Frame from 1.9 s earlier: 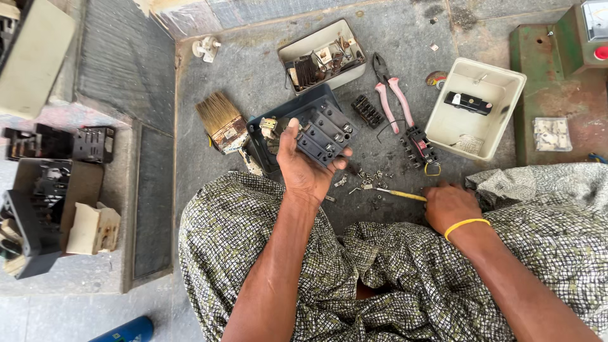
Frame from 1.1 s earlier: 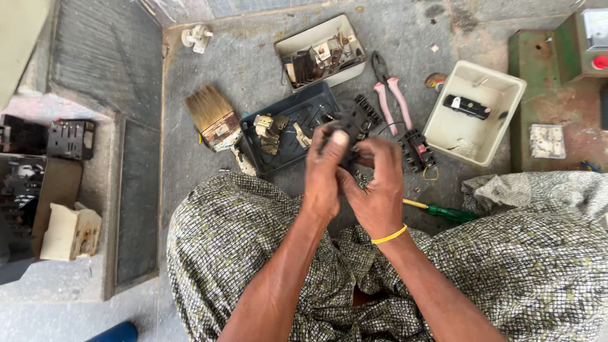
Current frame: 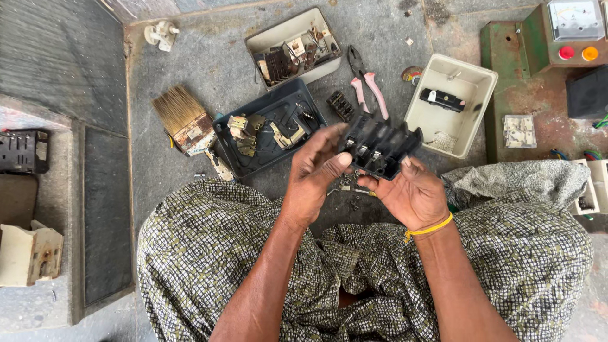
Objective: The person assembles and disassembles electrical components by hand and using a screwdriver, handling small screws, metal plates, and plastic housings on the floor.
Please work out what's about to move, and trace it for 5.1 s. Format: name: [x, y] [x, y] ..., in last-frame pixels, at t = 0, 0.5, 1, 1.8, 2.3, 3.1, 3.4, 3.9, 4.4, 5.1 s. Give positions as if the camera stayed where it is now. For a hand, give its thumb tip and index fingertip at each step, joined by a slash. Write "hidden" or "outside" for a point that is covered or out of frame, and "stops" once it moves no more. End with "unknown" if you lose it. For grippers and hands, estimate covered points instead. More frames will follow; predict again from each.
black plastic contactor housing: [380, 145] [293, 121] [298, 117] [303, 118] [303, 118] [298, 119] [301, 119] [313, 126] [323, 130] [337, 138]
small metal contact plate: hidden hidden hidden hidden hidden hidden hidden [335, 173] [358, 163] [372, 148]
left hand: [348, 157]/[347, 130] [285, 131]/[277, 126] [287, 128]/[283, 119] [292, 127]/[289, 121] [293, 128]/[290, 122] [288, 126]/[285, 121] [291, 127]/[288, 123] [300, 130]/[297, 126] [304, 128]/[306, 123] [329, 139]/[323, 133]
right hand: [406, 160]/[385, 145] [394, 166]/[385, 160] [347, 193]/[346, 184] [343, 192]/[342, 185] [336, 180]/[338, 161] [351, 186]/[354, 172] [356, 193]/[356, 168] [339, 180]/[339, 174] [363, 170]/[364, 161] [378, 158]/[374, 143]

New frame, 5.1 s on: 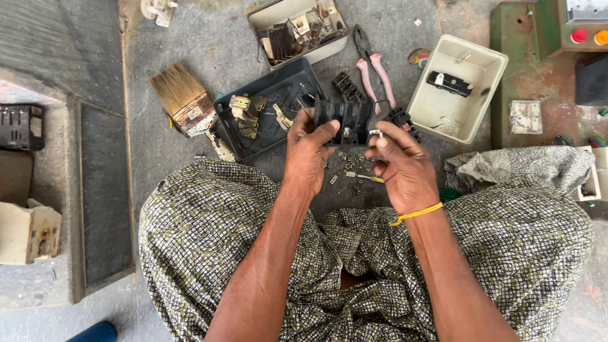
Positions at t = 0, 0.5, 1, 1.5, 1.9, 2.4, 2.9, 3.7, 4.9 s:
black plastic contactor housing: [342, 122] [342, 124] [342, 123] [350, 126] [350, 127] [352, 126] [355, 128] stops
left hand: [334, 123]/[327, 117] [334, 124]/[327, 119] [338, 124]/[329, 119] [349, 132]/[339, 123] [349, 131]/[337, 124] [350, 132]/[339, 124] [354, 136]/[343, 126] [357, 141]/[344, 126] [351, 136]/[343, 112]
right hand: [382, 143]/[379, 128] [374, 148]/[372, 133] [389, 137]/[388, 130] [382, 139]/[384, 135] [384, 139]/[384, 139] [381, 143]/[384, 138] [379, 140]/[385, 137] [380, 137]/[385, 135] [379, 136]/[394, 129]

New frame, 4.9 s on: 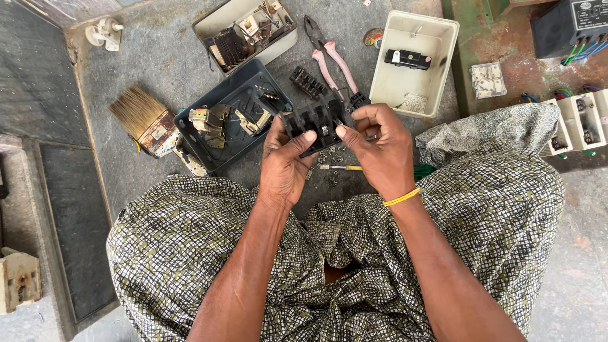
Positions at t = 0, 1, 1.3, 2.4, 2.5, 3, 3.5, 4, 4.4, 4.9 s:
black plastic contactor housing: [316, 124] [319, 128] [316, 128] [330, 126] [329, 127] [252, 112] [251, 114] [260, 123] [276, 116] [284, 120]
small metal contact plate: [338, 123] [342, 127] [337, 137] hidden hidden hidden hidden hidden hidden hidden
small metal screw: hidden hidden hidden hidden hidden hidden hidden [342, 146] [337, 146] [318, 147]
left hand: [311, 133]/[300, 110] [314, 134]/[308, 114] [308, 129]/[304, 118] [330, 162]/[346, 137] [334, 159]/[341, 130] [260, 117]/[245, 105] [257, 116]/[243, 106] [259, 122]/[250, 112] [257, 117]/[261, 104] [233, 119]/[265, 107]
right hand: [339, 129]/[353, 119] [342, 133]/[344, 110] [360, 124]/[344, 113] [359, 124]/[351, 123] [362, 122]/[351, 126] [352, 154]/[345, 144] [341, 154]/[340, 145] [345, 147]/[344, 140] [339, 146]/[340, 142] [337, 148]/[339, 145]

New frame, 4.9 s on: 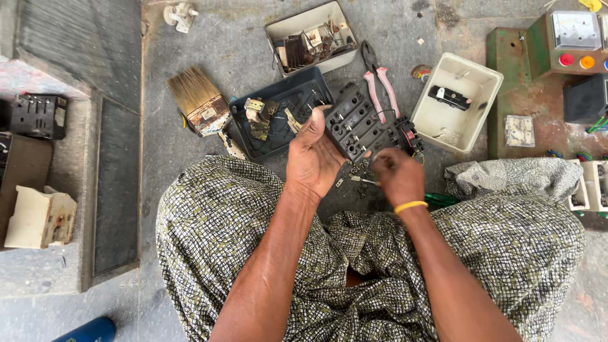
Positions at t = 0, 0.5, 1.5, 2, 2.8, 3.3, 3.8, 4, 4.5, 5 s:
black plastic contactor housing: [354, 122] [363, 141] [369, 145] [363, 138] [361, 143] [370, 145] [367, 146] [367, 147] [321, 124] [324, 126]
small metal screw: [368, 154] [358, 143] [387, 129] [388, 146] [409, 145] [421, 144] [392, 146] hidden hidden hidden
left hand: [313, 111]/[337, 108] [337, 115]/[363, 117] [334, 118]/[366, 124] [329, 117]/[350, 118] [331, 121]/[355, 122] [336, 121]/[361, 125] [336, 123]/[354, 126] [336, 125]/[353, 127] [291, 117]/[307, 110] [293, 117]/[308, 113]
right hand: [376, 161]/[378, 159] [366, 146]/[368, 135] [395, 136]/[393, 128] [394, 152]/[396, 142] [368, 162]/[371, 135] [429, 147]/[425, 138] [408, 150]/[401, 147] [394, 144]/[387, 140] [382, 170]/[377, 164] [383, 168]/[380, 163]

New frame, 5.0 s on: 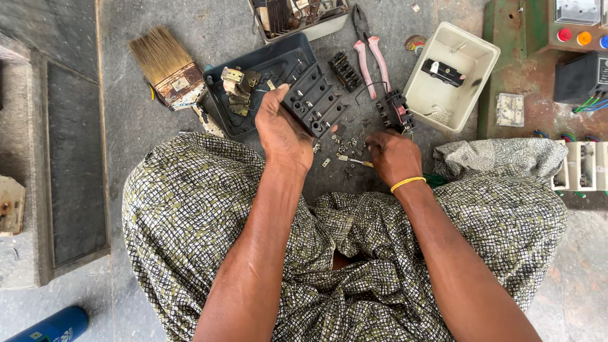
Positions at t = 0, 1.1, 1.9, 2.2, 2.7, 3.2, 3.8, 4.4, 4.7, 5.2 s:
black plastic contactor housing: [314, 100] [322, 102] [325, 103] [326, 104] [325, 105] [324, 105] [327, 105] [334, 106] [345, 116] [350, 119]
small metal screw: hidden hidden hidden hidden hidden hidden hidden [382, 124] [333, 121] [349, 117]
left hand: [280, 88]/[296, 84] [289, 88]/[303, 88] [290, 90]/[304, 88] [294, 90]/[306, 90] [292, 92]/[305, 92] [290, 92]/[304, 90] [294, 91]/[310, 88] [300, 93]/[318, 92] [314, 96]/[330, 97] [315, 97]/[339, 100]
right hand: [373, 147]/[370, 141] [368, 139]/[362, 134] [365, 158]/[367, 145] [367, 143]/[364, 137] [362, 145]/[364, 144] [367, 145]/[365, 141] [360, 143]/[360, 140] [383, 129]/[381, 126] [339, 125]/[343, 116] [350, 121]/[358, 112]

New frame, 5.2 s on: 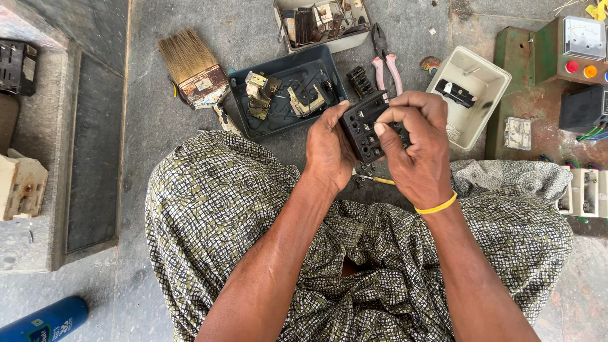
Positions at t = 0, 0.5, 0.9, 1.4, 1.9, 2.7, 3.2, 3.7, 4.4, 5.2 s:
black plastic contactor housing: [371, 127] [372, 128] [374, 128] [370, 127] [377, 126] [376, 124] [376, 123] [377, 123] [379, 120] [412, 123]
small metal screw: [374, 124] [378, 133] [379, 129] [368, 128] [407, 122] [420, 128] [421, 133] [417, 139] hidden hidden
left hand: [339, 105]/[361, 109] [341, 104]/[364, 106] [345, 102]/[365, 105] [345, 102]/[366, 107] [345, 103]/[364, 102] [341, 101]/[361, 101] [340, 100]/[361, 101] [341, 101]/[360, 99] [350, 98]/[364, 105] [424, 180]/[429, 146]
right hand: [375, 128]/[384, 120] [377, 133]/[387, 127] [380, 130]/[389, 125] [370, 131]/[378, 123] [410, 123]/[416, 123] [423, 134]/[423, 133] [428, 137]/[425, 132] [424, 141]/[419, 136] [425, 139]/[420, 142] [430, 137]/[405, 114]

